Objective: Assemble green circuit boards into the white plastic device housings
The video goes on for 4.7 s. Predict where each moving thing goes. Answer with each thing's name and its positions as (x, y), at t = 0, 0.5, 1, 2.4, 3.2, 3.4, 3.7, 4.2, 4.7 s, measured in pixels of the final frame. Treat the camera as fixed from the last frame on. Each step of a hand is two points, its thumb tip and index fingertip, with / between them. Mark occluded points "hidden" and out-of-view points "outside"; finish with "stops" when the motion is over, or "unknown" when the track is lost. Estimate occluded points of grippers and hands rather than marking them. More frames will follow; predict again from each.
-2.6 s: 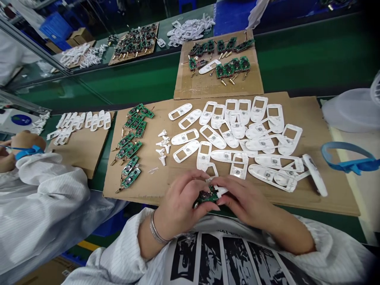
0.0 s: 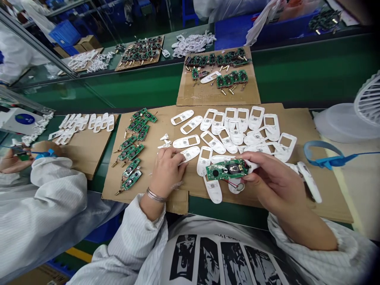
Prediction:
green circuit board with display: (226, 169) (203, 171) (207, 165) (209, 184) (214, 191) (211, 194) (206, 182) (199, 165) (211, 161)
white plastic housing shell: (189, 154) (201, 176) (205, 168) (210, 179) (219, 190) (215, 194) (215, 199) (200, 164) (210, 162)
white plastic probe cap: (252, 165) (224, 167) (229, 166) hidden (236, 188) (228, 198) (223, 206) (192, 146) (200, 145)
left hand: (184, 163)/(184, 162) (205, 180)/(204, 161) (205, 175)/(200, 155) (217, 185)/(219, 181) (219, 199)/(227, 184) (220, 207)/(224, 188) (218, 207)/(219, 192) (193, 153)/(194, 153) (201, 150)/(202, 154)
right hand: (244, 172)/(236, 159) (221, 173)/(213, 161) (220, 169)/(215, 159) (231, 184)/(213, 176) (223, 192)/(224, 183) (221, 197)/(223, 189) (221, 204)/(222, 197) (220, 165)/(215, 162) (208, 169)/(211, 165)

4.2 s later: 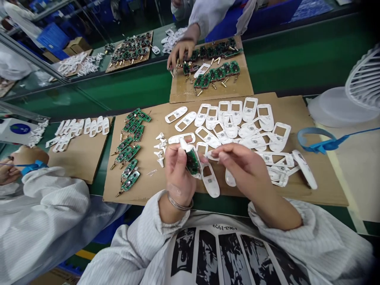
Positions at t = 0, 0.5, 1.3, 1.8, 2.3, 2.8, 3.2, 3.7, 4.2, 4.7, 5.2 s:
green circuit board with display: (192, 162) (204, 156) (206, 164) (202, 156) (203, 161) (207, 167) (193, 162) (191, 160) (193, 140) (189, 151) (202, 152)
white plastic housing shell: (194, 161) (204, 157) (200, 163) (202, 159) (204, 165) (216, 164) (194, 167) (192, 167) (195, 143) (191, 151) (202, 158)
white plastic probe cap: (183, 143) (192, 141) (193, 162) (188, 141) (200, 141) (226, 163) (188, 141) (185, 140) (185, 134) (185, 128) (195, 133)
left hand: (185, 150)/(186, 151) (192, 146)/(194, 151) (199, 168)/(198, 159) (195, 146)/(189, 147) (208, 161)/(200, 145) (209, 174)/(214, 159) (197, 161)/(202, 151) (196, 157)/(201, 149) (189, 142)/(194, 132) (191, 143)/(196, 133) (203, 149)/(210, 134)
right hand: (213, 160)/(208, 157) (202, 165)/(206, 161) (208, 165)/(204, 160) (202, 164)/(208, 167) (218, 153)/(216, 147) (214, 165)/(216, 162) (222, 161)/(223, 155) (221, 163)/(220, 159) (204, 172)/(204, 164) (216, 153)/(216, 155) (206, 149)/(208, 152)

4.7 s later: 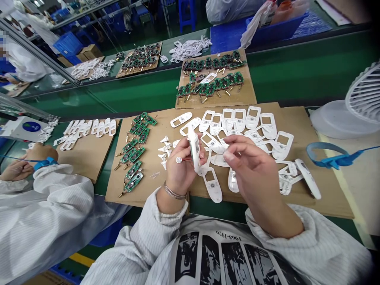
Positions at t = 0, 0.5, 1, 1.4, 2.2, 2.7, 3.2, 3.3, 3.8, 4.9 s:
green circuit board with display: (194, 154) (207, 155) (209, 153) (208, 158) (209, 154) (212, 156) (211, 161) (212, 159) (209, 166) hidden
white plastic housing shell: (196, 154) (207, 161) (208, 158) (209, 158) (209, 157) (212, 161) (212, 167) (212, 165) (209, 172) hidden
white plastic probe cap: (191, 132) (201, 137) (205, 135) (210, 138) (197, 137) (201, 139) (207, 140) (207, 139) (209, 144) hidden
left hand: (196, 146)/(201, 137) (207, 153)/(215, 139) (208, 150)/(215, 143) (207, 157)/(213, 146) (202, 147)/(208, 143) (207, 150)/(214, 149) (213, 153)/(219, 151) (212, 152)/(219, 152) (212, 165)/(218, 160) (157, 80)/(151, 78)
right hand: (220, 157)/(221, 158) (211, 153)/(212, 156) (213, 155)/(216, 152) (217, 154)/(222, 157) (212, 148)/(212, 155) (203, 156)/(218, 144) (209, 158)/(215, 146) (204, 166)/(212, 145) (212, 157)/(212, 150) (230, 149)/(227, 151)

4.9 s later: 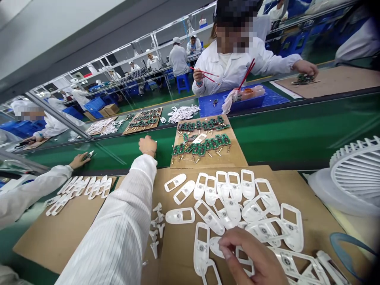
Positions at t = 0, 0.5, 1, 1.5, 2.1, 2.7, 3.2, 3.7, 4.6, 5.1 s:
green circuit board with display: hidden hidden hidden hidden (119, 240) outside (200, 283) (198, 275) outside (192, 277)
left hand: (157, 141)/(152, 138) (181, 150)/(177, 147) (187, 155)/(184, 149) (134, 190)/(137, 187) (115, 247)/(117, 225) (182, 264)/(199, 284) outside/(198, 263) outside/(190, 262) outside outside/(192, 274)
right hand: (228, 246)/(224, 252) (225, 252)/(220, 257) outside (217, 212)/(212, 210) (189, 257)/(187, 248) outside outside/(217, 281) outside/(208, 274) outside (205, 273)/(200, 249)

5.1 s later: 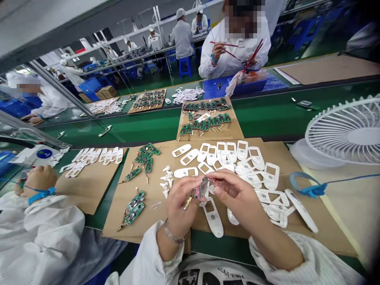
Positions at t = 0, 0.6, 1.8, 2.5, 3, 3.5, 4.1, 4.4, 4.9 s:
green circuit board with display: (201, 191) (207, 190) (207, 191) (212, 193) (203, 185) (210, 184) (210, 186) (207, 184) (207, 173)
left hand: (205, 196)/(203, 183) (211, 195)/(204, 181) (211, 197)/(208, 185) (209, 199)/(215, 197) (206, 193)/(199, 183) (218, 189)/(204, 178) (220, 187)/(209, 178) (209, 179)/(200, 170) (210, 180)/(208, 170)
right hand: (211, 185)/(207, 177) (217, 186)/(218, 191) (216, 187)/(216, 189) (214, 189)/(216, 197) (211, 199)/(212, 170) (223, 186)/(225, 190) (220, 184)/(221, 185) (236, 189)/(236, 191) (196, 202)/(194, 199)

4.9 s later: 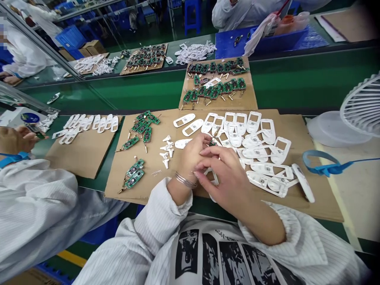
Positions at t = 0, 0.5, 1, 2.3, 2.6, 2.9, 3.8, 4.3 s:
green circuit board with display: (213, 143) (151, 150) (151, 163) (191, 184) (198, 188) (202, 188) (208, 174) (208, 172)
white plastic probe cap: hidden hidden hidden (226, 145) (229, 154) (229, 161) (219, 170) (221, 169)
left hand: (214, 151)/(213, 140) (143, 141)/(149, 138) (146, 152)/(154, 150) (192, 168)/(205, 162) (199, 172)/(213, 165) (208, 175)/(218, 168) (207, 178)/(216, 167) (209, 178)/(216, 165)
right hand: (199, 171)/(198, 168) (184, 147)/(181, 151) (168, 152)/(168, 155) (227, 144)/(227, 139) (228, 154)/(225, 149) (229, 159)/(223, 159) (222, 169)/(216, 167) (221, 169)/(213, 165)

